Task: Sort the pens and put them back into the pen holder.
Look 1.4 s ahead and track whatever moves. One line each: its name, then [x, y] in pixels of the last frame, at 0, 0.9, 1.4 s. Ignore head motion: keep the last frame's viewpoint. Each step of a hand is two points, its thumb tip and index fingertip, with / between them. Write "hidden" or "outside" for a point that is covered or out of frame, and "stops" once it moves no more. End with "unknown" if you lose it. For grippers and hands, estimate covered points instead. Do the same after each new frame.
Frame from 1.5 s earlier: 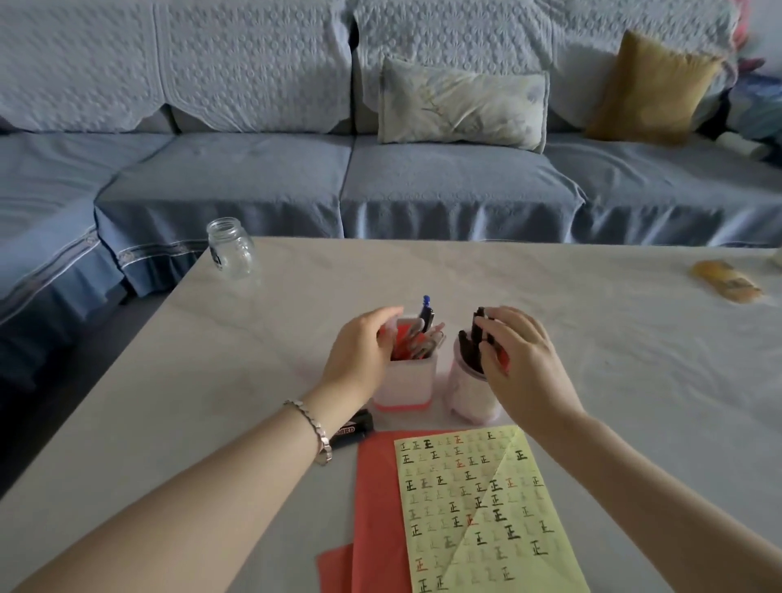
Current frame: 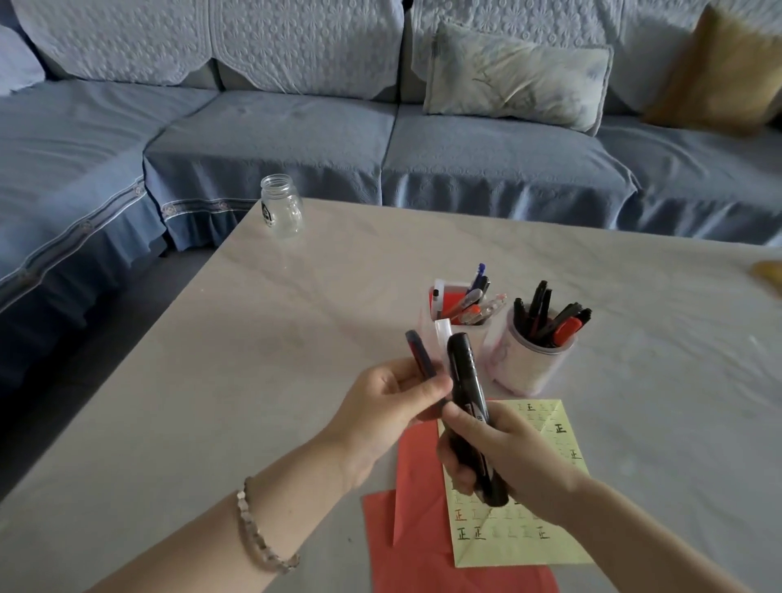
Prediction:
thick black marker: [474, 416] [595, 304] [551, 301]
bunch of dark and white-capped pens: [431, 357] [450, 288] [460, 280]
left hand: [456, 379]/[464, 377] [462, 283]/[466, 257] [455, 284]/[466, 286]
right hand: [436, 405]/[436, 448] [585, 293]/[591, 275] [544, 297]/[536, 292]

